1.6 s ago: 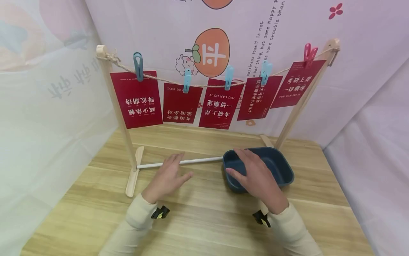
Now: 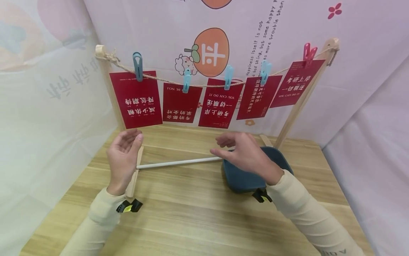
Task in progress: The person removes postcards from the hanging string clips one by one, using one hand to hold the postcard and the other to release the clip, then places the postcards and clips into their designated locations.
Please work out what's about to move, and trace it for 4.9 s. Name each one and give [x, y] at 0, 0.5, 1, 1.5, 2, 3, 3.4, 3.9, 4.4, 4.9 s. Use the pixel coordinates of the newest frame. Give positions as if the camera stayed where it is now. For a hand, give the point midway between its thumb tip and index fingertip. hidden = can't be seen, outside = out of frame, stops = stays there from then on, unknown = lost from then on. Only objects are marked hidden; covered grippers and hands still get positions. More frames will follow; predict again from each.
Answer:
left hand: [144, 133] [137, 128] [134, 129] [134, 130] [135, 130] [133, 133] stops
right hand: [217, 147] [211, 142] [205, 133] [188, 121] [171, 105] [148, 78] [146, 70] [137, 68] [137, 66] [140, 63]

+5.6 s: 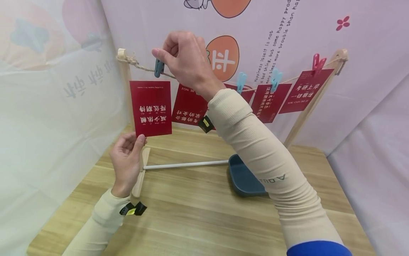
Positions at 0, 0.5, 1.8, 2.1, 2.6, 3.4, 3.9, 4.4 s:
red postcard with white text: [152, 108] [153, 110] [153, 115] [155, 117] [157, 121] [161, 127] [162, 130] [163, 132]
dark teal clothespin: [159, 66] [161, 65] [164, 71] [167, 77] [176, 88] [194, 109] [205, 123] [217, 132]
left hand: [146, 135] [146, 136] [149, 139] [150, 141] [152, 143] [156, 147] [157, 149] [158, 150]
right hand: [162, 55] [165, 53] [165, 72] [168, 79] [178, 90] [196, 110] [207, 125] [220, 133]

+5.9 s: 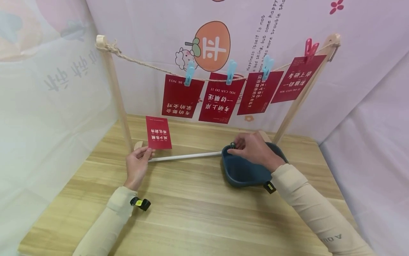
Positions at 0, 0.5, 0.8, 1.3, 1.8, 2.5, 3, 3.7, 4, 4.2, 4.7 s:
red postcard with white text: [158, 133] [160, 136] [160, 140] [160, 141] [162, 141] [163, 144] stops
dark teal clothespin: [233, 147] [233, 153] [233, 157] [235, 161] [236, 164] [234, 166] [233, 169] stops
left hand: [155, 147] [156, 149] [156, 149] [156, 150] [157, 151] [159, 150] [163, 145] [167, 140] [167, 138] [167, 137] [169, 133]
right hand: [235, 150] [236, 157] [236, 160] [235, 163] [237, 168] [234, 163] [235, 156] [231, 152] [231, 148] [231, 147] [232, 144]

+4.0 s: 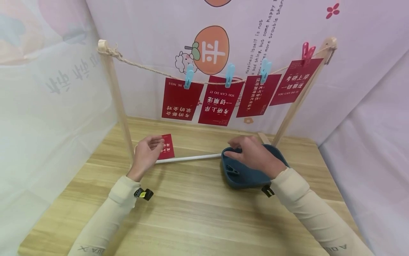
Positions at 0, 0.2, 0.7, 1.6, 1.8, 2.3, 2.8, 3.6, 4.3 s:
left hand: [167, 140] [167, 139] [169, 135] [172, 121] [171, 118] [170, 115] [168, 117] [172, 124] [174, 126]
right hand: [231, 150] [230, 149] [231, 146] [228, 142] [227, 142] [227, 135] [222, 123] [211, 103] [202, 85]

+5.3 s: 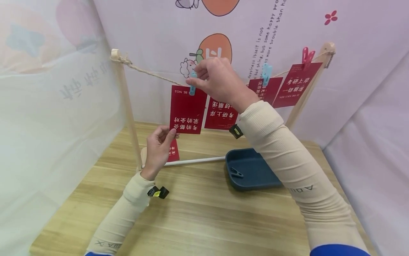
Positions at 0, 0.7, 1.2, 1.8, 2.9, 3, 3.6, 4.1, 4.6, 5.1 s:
light blue clothespin: [193, 84] [192, 82] [192, 82] [197, 78] [205, 74] [204, 77] [207, 94] [211, 105] [216, 116] [222, 123]
right hand: [194, 78] [195, 78] [194, 78] [198, 73] [207, 72] [207, 75] [209, 93] [213, 105] [218, 115] [223, 124]

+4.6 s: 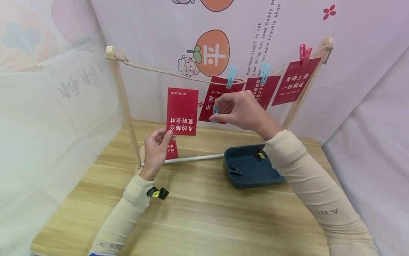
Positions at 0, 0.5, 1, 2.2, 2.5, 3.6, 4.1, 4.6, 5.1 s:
red postcard printed TO BE NO.1: [182, 112] [183, 114] [182, 116] [183, 122] [184, 125] [187, 133] [188, 135] [189, 138] [190, 139]
light blue clothespin: [215, 114] [221, 122] [224, 128] [232, 139] [233, 143] [244, 154] [242, 159] [244, 162] [243, 165]
left hand: [176, 131] [177, 132] [177, 133] [178, 138] [179, 140] [185, 144] [187, 145] [189, 145] [191, 148]
right hand: [217, 114] [222, 123] [226, 130] [233, 140] [235, 145] [246, 158] [244, 161] [245, 167] [245, 170]

